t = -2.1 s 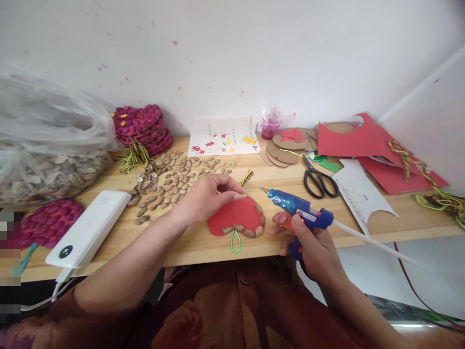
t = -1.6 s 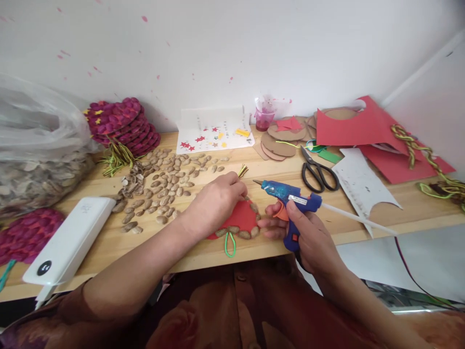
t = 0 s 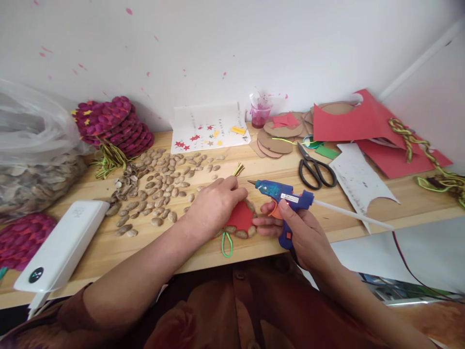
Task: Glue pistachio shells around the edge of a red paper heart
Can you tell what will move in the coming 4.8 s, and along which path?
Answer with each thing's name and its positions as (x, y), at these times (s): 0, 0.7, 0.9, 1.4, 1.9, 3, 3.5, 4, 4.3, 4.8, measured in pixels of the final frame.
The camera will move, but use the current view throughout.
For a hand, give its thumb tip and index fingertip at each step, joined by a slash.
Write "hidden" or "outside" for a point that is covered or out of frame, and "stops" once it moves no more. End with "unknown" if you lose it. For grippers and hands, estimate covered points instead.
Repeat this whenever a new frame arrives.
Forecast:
blue hot glue gun: (283, 196) (283, 196) (284, 196) (283, 196) (285, 197) (286, 197) (293, 190) (287, 186) (282, 186) (283, 189)
pistachio shell: (240, 197) (241, 195) (243, 195) hidden hidden (221, 192) stops
left hand: (236, 197)/(239, 201) (228, 210)/(243, 198) (229, 212)/(243, 198) (236, 214)/(240, 203) (236, 213)/(240, 202) (199, 218)/(213, 196) (200, 201)/(210, 188) (211, 167)/(213, 168) (212, 167)/(214, 168) (215, 170)/(216, 171)
right hand: (278, 199)/(268, 208) (278, 200)/(269, 209) (277, 200)/(269, 209) (275, 202)/(268, 209) (274, 203)/(269, 206) (280, 201)/(272, 209) (294, 191)/(281, 202) (287, 188)/(275, 198) (280, 189)/(270, 199) (278, 194)/(268, 202)

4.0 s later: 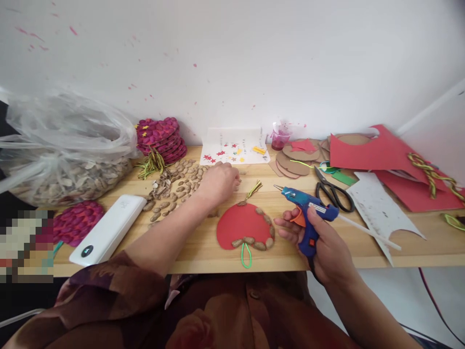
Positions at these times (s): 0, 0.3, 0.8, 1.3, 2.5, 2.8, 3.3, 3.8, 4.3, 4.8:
blue hot glue gun: (307, 204) (302, 203) (303, 205) (304, 219) (298, 226) (298, 226) (299, 225) (298, 225) (297, 226) (293, 229)
pistachio shell: hidden hidden (241, 182) (249, 196) stops
left hand: (234, 180)/(235, 181) (235, 180)/(235, 181) (238, 183)/(238, 184) (255, 200)/(249, 200) (254, 206)/(250, 205) (254, 206)/(250, 205) (253, 206)/(250, 204) stops
right hand: (307, 205)/(294, 214) (301, 206)/(289, 214) (299, 210)/(288, 217) (301, 228)/(286, 231) (292, 236)/(280, 242) (292, 236)/(284, 247) (292, 235)/(284, 248) (291, 236)/(280, 246) (291, 237)/(278, 247) (286, 241)/(276, 248)

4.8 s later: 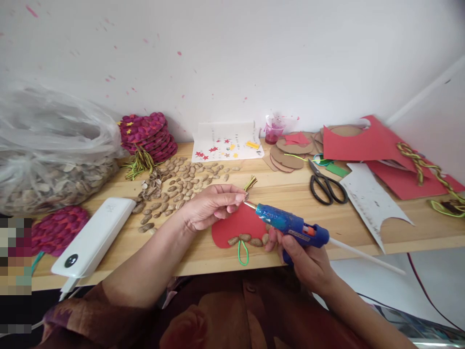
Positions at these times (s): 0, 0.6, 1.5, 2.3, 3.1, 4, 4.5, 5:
blue hot glue gun: (290, 224) (290, 223) (289, 220) (290, 207) stops
left hand: (247, 199)/(243, 198) (246, 199)/(243, 197) (242, 195)/(238, 193) (241, 202)/(241, 206) (241, 202)/(240, 206) (237, 202)/(243, 202) stops
right hand: (283, 237)/(273, 244) (282, 235)/(273, 246) (280, 230)/(271, 240) (282, 216)/(271, 218) stops

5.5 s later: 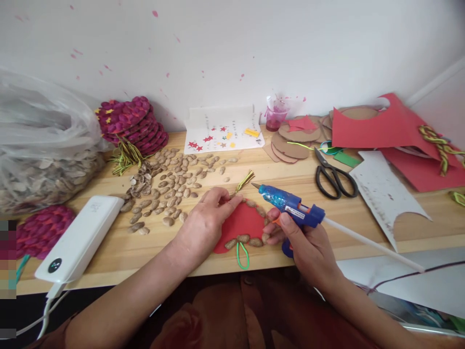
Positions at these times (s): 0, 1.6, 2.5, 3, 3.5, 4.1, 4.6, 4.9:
blue hot glue gun: (290, 205) (305, 194) outside outside outside (332, 173) (294, 191) (289, 194)
left hand: (222, 207)/(241, 199) (231, 214)/(243, 201) (231, 211)/(242, 202) (225, 210)/(239, 201) (226, 211)/(239, 201) (230, 212)/(242, 200) (232, 218)/(242, 201) (227, 212)/(243, 200)
right hand: (279, 214)/(270, 217) (309, 198)/(288, 212) outside/(408, 144) unknown

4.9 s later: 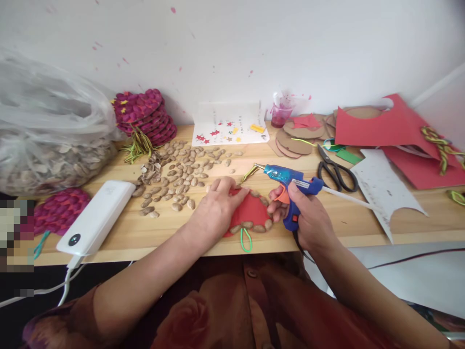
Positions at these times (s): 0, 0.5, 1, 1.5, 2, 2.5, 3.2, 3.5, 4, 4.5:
blue hot glue gun: (293, 182) (293, 181) (292, 182) (293, 182) (293, 184) (294, 184) (290, 189) (291, 202) (297, 217) (296, 218)
red paper heart: (247, 211) (247, 211) (247, 211) (240, 213) (239, 215) (240, 221) stops
pistachio shell: (245, 190) (236, 186) (237, 187) (236, 188) hidden hidden hidden (232, 193) (239, 200) (239, 204)
left hand: (233, 201)/(247, 191) (231, 185)/(235, 186) (233, 186)/(237, 189) (233, 185)/(235, 190) (226, 196)/(228, 200) (228, 199)/(230, 202) (227, 197)/(228, 200) (236, 195)/(230, 197) (244, 203)/(233, 207) (243, 205)/(233, 208)
right hand: (289, 182)/(280, 194) (290, 183)/(279, 196) (288, 183)/(278, 196) (288, 185)/(278, 196) (288, 187)/(278, 198) (287, 187)/(277, 198) (284, 194)/(274, 203) (284, 211)/(272, 216) (292, 233)/(279, 244) (291, 234)/(279, 252)

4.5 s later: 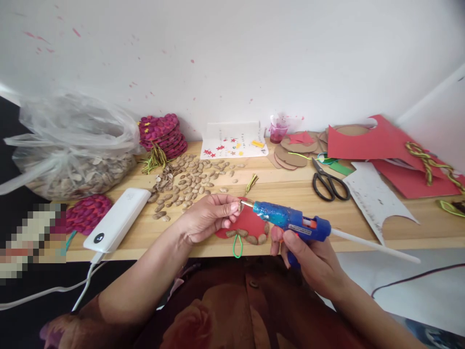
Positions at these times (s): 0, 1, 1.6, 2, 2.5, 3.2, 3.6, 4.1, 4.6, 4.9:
blue hot glue gun: (289, 219) (289, 219) (289, 218) (289, 220) (287, 224) (287, 225) (286, 224) (297, 204) (289, 194) (286, 195)
left hand: (244, 207)/(236, 211) (243, 208)/(237, 211) (242, 206)/(234, 210) (239, 203)/(232, 207) (238, 203)/(231, 207) (240, 204)/(232, 207) (239, 204)/(233, 208) (241, 200)/(239, 201) (239, 196)/(238, 201) (238, 197)/(238, 201)
right hand: (285, 232)/(276, 250) (283, 232)/(278, 252) (283, 229)/(278, 251) (282, 233)/(276, 251) (280, 237)/(276, 255) (280, 236)/(278, 256) (280, 235)/(277, 255) (291, 208)/(281, 217) (285, 195)/(274, 208) (283, 198)/(271, 208)

